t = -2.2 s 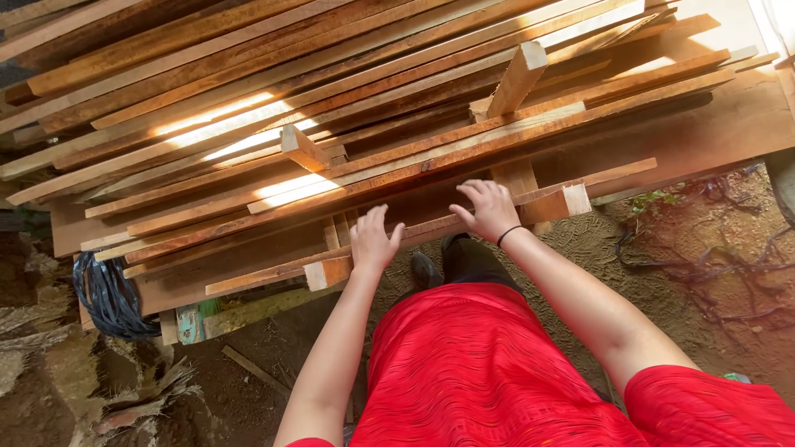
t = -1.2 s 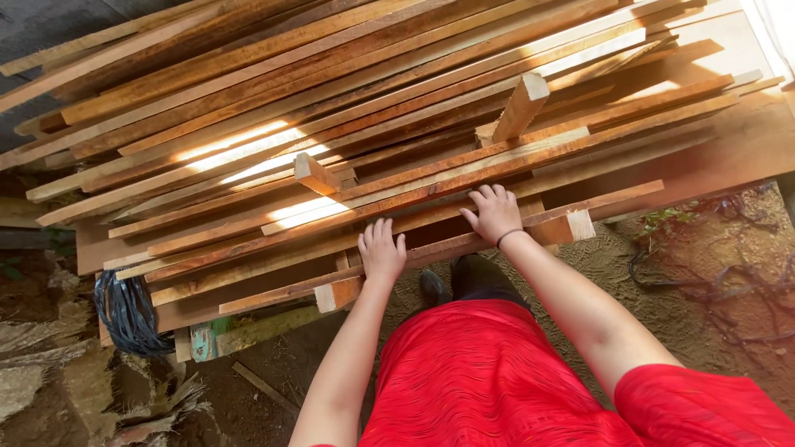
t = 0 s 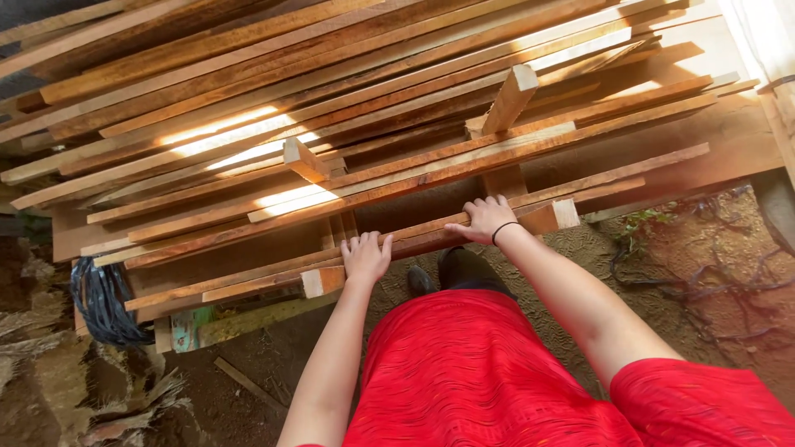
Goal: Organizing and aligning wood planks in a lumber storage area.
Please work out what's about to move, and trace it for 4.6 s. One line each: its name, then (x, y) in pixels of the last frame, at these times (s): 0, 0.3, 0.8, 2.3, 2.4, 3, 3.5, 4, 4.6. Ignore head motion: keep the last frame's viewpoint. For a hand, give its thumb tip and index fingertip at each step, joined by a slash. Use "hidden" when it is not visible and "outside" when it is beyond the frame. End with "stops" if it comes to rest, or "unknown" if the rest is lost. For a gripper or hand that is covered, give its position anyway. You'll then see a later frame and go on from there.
orange-brown wood slat with dark grain: (422, 179) (422, 179) (427, 182) (426, 215) (427, 214) (430, 226) (432, 227) (428, 215) (428, 215)
left hand: (390, 234)/(379, 238) (392, 240)/(379, 240) (376, 214)/(368, 197) (380, 232)/(376, 226) (379, 233)/(373, 226) (382, 224)/(376, 233) (382, 236)/(377, 232) (382, 224)/(368, 210) (376, 226)/(365, 219)
right hand: (449, 224)/(469, 216) (449, 226)/(470, 215) (455, 187)/(456, 167) (452, 215)/(461, 200) (453, 214)/(460, 199) (451, 208)/(460, 212) (453, 212)/(460, 209) (449, 202)/(451, 185) (452, 203)/(459, 188)

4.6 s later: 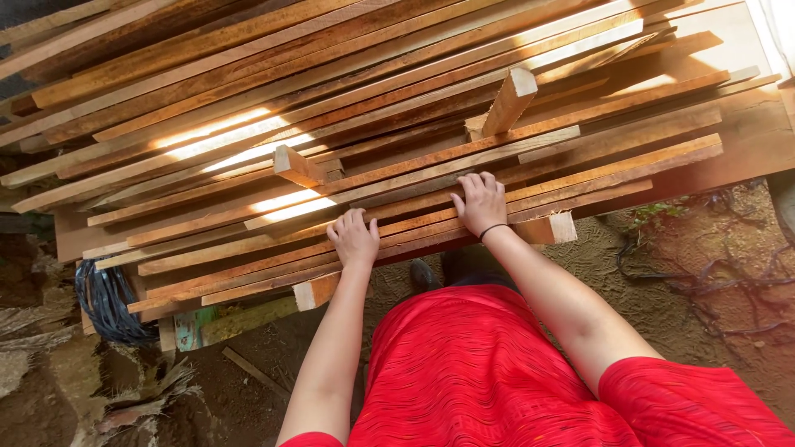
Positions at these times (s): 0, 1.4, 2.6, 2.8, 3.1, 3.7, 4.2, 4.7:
short pale wood slat: (414, 178) (414, 178) (419, 182) (423, 181) (433, 212) (440, 222) stops
left hand: (374, 220)/(363, 213) (375, 216)/(370, 219) (369, 214)/(361, 195) (368, 212)/(364, 196) (367, 238)/(365, 222) (390, 263)/(362, 238) (388, 253)/(378, 237) (382, 249)/(373, 237)
right hand: (452, 197)/(459, 181) (446, 191)/(455, 196) (454, 178)/(454, 163) (459, 181)/(458, 163) (481, 213)/(480, 192) (468, 232)/(472, 201) (467, 235)/(470, 207) (473, 219)/(474, 208)

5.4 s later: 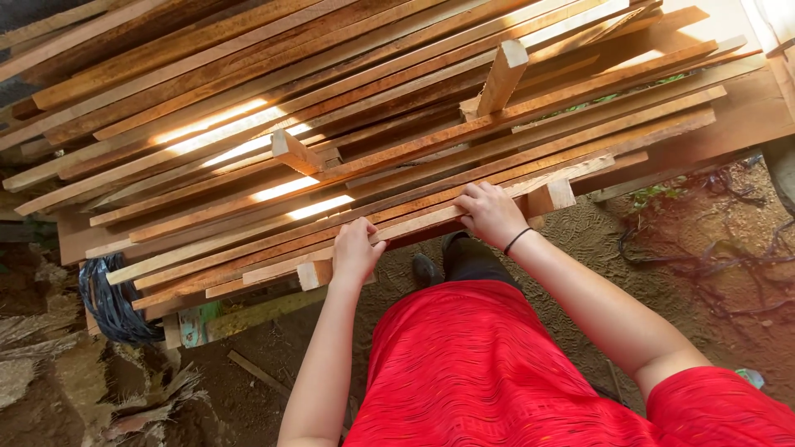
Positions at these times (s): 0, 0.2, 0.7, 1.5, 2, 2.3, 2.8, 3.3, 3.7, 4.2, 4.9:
short pale wood slat: (430, 220) (420, 224) (416, 223) (419, 215) (419, 224) (415, 227) stops
long pale slat with tapered end: (435, 170) (435, 170) (435, 170) (435, 170) (435, 170) (435, 170) (427, 179) (425, 185) (426, 187) (434, 183) (434, 196)
left hand: (383, 246)/(372, 236) (382, 247)/(373, 237) (376, 244)/(374, 233) (381, 241)/(378, 228) (385, 246)/(384, 233) (397, 244)/(382, 235) (383, 194)/(369, 193) (378, 195)/(368, 198) (376, 198)/(370, 204) (381, 209)/(377, 196) (385, 215)/(376, 207)
right hand: (464, 219)/(461, 207) (455, 220)/(451, 208) (457, 219)/(454, 207) (454, 217)/(449, 204) (452, 225)/(449, 212) (436, 237)/(443, 216) (431, 174)/(446, 165) (434, 181)/(448, 172) (441, 178)/(450, 179) (449, 187)/(448, 167) (452, 189)/(459, 170)

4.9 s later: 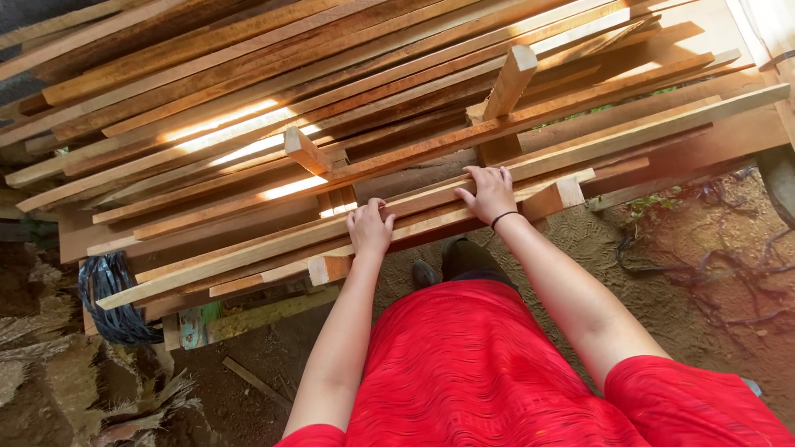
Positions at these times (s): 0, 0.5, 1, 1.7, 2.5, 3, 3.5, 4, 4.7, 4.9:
long orange wood slat: (425, 148) (425, 148) (425, 148) (425, 148) (425, 148) (425, 148) (425, 148) (425, 148) (432, 158) (440, 156)
left hand: (393, 217)/(384, 209) (394, 216)/(389, 217) (398, 224)/(392, 212) (403, 228)/(393, 212) (398, 247)/(389, 218) (408, 229)/(387, 216) (378, 219)/(371, 204) (376, 228)/(371, 205) (390, 196)/(373, 177) (384, 192)/(371, 170)
right hand: (459, 191)/(466, 173) (458, 196)/(469, 189) (456, 205)/(459, 188) (452, 215)/(455, 194) (458, 225)/(454, 195) (447, 216)/(451, 192) (454, 195)/(454, 177) (437, 184)/(438, 153) (426, 177)/(424, 163) (427, 176)/(424, 161)

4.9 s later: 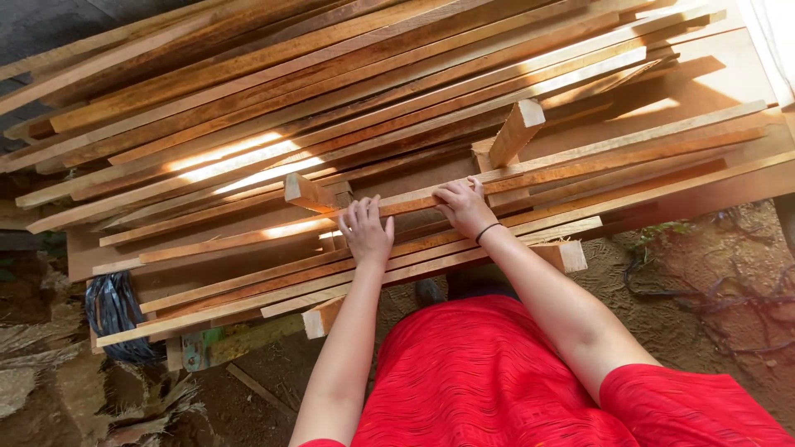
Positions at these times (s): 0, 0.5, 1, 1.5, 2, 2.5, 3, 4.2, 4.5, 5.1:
long orange wood slat: (450, 197) (455, 205) (464, 205) (450, 211) (443, 213) (444, 220) (448, 228) (433, 238) stops
left hand: (392, 219)/(379, 198) (393, 221)/(384, 215) (396, 226)/(385, 218) (385, 217)/(381, 223) (389, 226)/(383, 217) (388, 227)/(384, 222) (391, 238)/(380, 224) (401, 274)/(384, 242) (403, 275)/(383, 234) (404, 276)/(386, 244)
right hand: (436, 207)/(434, 192) (435, 217)/(436, 204) (434, 219)/(439, 206) (440, 205)/(452, 205) (442, 219)/(449, 196) (446, 212)/(455, 205) (449, 218)/(456, 209) (463, 263)/(456, 223) (456, 265)/(455, 221) (442, 260)/(451, 226)

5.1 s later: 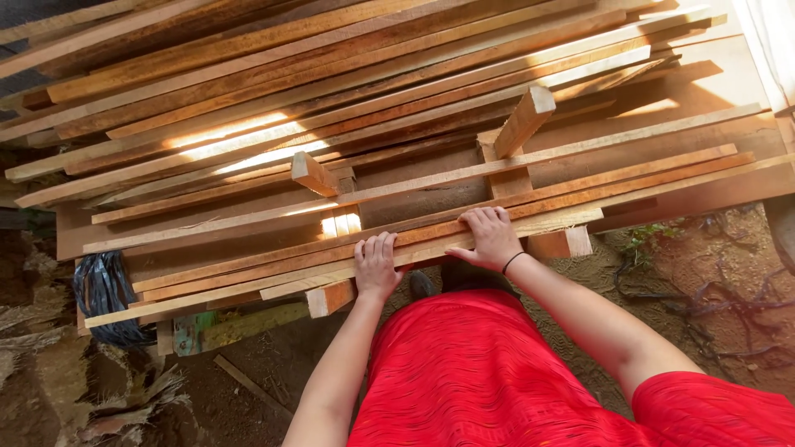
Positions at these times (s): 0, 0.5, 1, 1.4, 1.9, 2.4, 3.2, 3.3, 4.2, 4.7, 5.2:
long light-tan wood slat: (427, 181) (434, 184) (439, 197) (440, 202) (441, 203) (442, 210) (437, 215) (439, 215) (428, 221) (423, 213) (420, 223)
left hand: (409, 267)/(392, 234) (408, 269)/(394, 236) (407, 271)/(395, 237) (406, 268)/(394, 235) (408, 267)/(394, 233) (413, 264)/(395, 231) (398, 227)/(384, 214) (400, 230)/(384, 219) (402, 236)/(379, 219) (396, 271)/(407, 258) (393, 245)/(409, 231)
right hand: (450, 250)/(460, 217) (424, 186)/(427, 182) (432, 203)/(434, 191) (430, 197)/(442, 199) (439, 197)/(445, 196) (443, 214)/(446, 200) (445, 219)/(446, 206) (446, 218)/(448, 206) (460, 255)/(447, 206) (463, 244)/(447, 197) (462, 254)/(447, 206)

